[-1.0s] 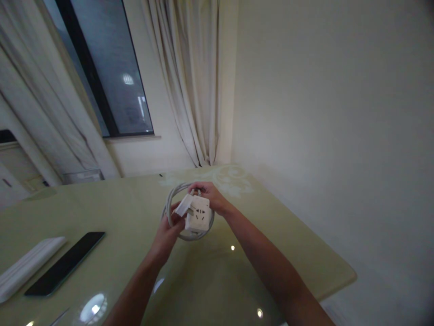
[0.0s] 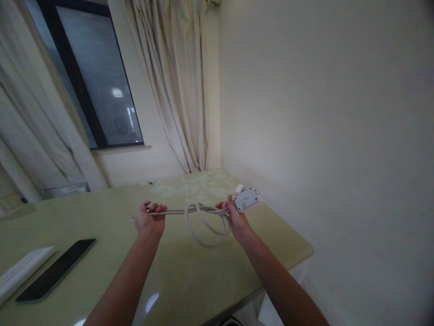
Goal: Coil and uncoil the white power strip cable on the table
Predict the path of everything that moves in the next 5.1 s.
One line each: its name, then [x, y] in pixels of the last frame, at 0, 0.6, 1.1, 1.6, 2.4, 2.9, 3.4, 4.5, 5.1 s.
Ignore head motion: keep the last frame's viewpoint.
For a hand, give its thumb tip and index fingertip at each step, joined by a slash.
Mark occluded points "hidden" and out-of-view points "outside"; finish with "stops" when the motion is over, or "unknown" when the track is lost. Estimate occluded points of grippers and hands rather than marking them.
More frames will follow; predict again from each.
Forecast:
white power strip with cable: [210, 213] [191, 202] [156, 208] [162, 213] [158, 216] [152, 222] [163, 179] [183, 189] [190, 178]
left hand: [152, 202]/[148, 202] [155, 214]/[154, 212] [150, 215]/[155, 225] [141, 220]/[145, 231] [192, 215]/[194, 215] [175, 207]/[177, 213] [148, 167]/[152, 173] [177, 174]/[177, 186] [171, 173]/[172, 183]
right hand: [228, 195]/[225, 211] [205, 187]/[202, 200] [169, 206]/[167, 203] [174, 215]/[172, 206] [201, 208]/[202, 210] [203, 211]/[203, 211] [202, 181]/[201, 181] [186, 175]/[182, 173] [215, 156]/[219, 166]

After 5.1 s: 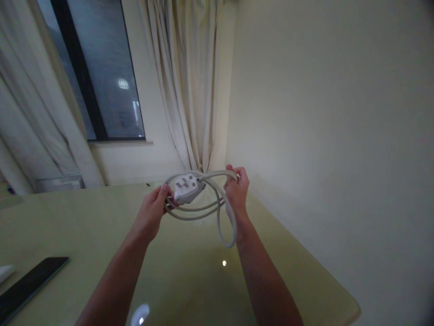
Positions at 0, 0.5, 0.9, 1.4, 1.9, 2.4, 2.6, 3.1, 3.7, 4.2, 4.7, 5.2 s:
white power strip with cable: [195, 192] [197, 188] [184, 199] [191, 218] [204, 222] [189, 218] [179, 189] [173, 193] [187, 193] [180, 182] [190, 195] [192, 194]
left hand: [172, 181]/[171, 193] [134, 185]/[133, 197] [107, 201]/[106, 197] [124, 174]/[151, 184] [200, 201]/[200, 202] [178, 184]/[180, 190] [166, 181]/[167, 187] [161, 192]/[162, 189] [176, 200]/[176, 191] [159, 186]/[168, 185] [187, 195]/[182, 203] [170, 186]/[182, 193]
right hand: [228, 163]/[232, 176] [238, 168]/[243, 180] [255, 170]/[255, 177] [236, 166]/[232, 175] [190, 207]/[189, 209] [190, 192]/[192, 192] [169, 206]/[171, 210] [171, 196]/[163, 215] [202, 189]/[202, 193] [193, 182]/[198, 191] [198, 187]/[202, 194] [199, 181]/[202, 194]

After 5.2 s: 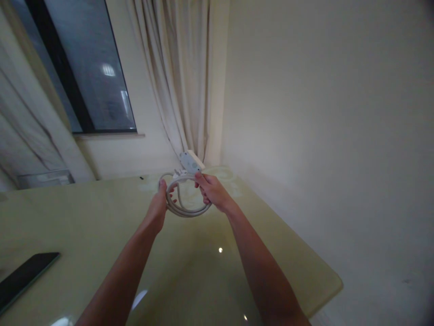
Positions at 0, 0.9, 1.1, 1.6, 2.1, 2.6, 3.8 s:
white power strip with cable: [186, 187] [207, 195] [218, 194] [223, 191] [224, 190] [224, 190] [219, 195]
left hand: [163, 180]/[176, 186] [191, 195]/[192, 197] [201, 207]/[190, 197] [205, 213]/[198, 199] [196, 210]/[188, 223] [193, 249]/[179, 262] [192, 238]/[182, 254]
right hand: [193, 173]/[197, 187] [210, 176]/[214, 186] [224, 176]/[226, 187] [229, 182]/[233, 180] [222, 209]/[226, 215] [223, 206]/[227, 218] [224, 186]/[228, 181]

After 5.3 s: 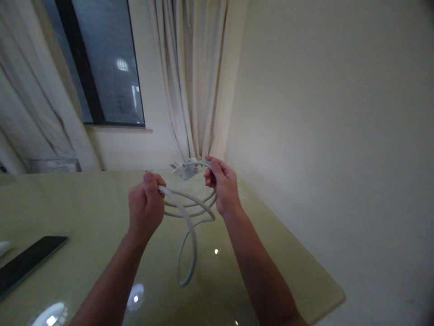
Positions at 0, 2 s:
right hand: [211, 159]/[206, 159] [333, 172]/[333, 175]

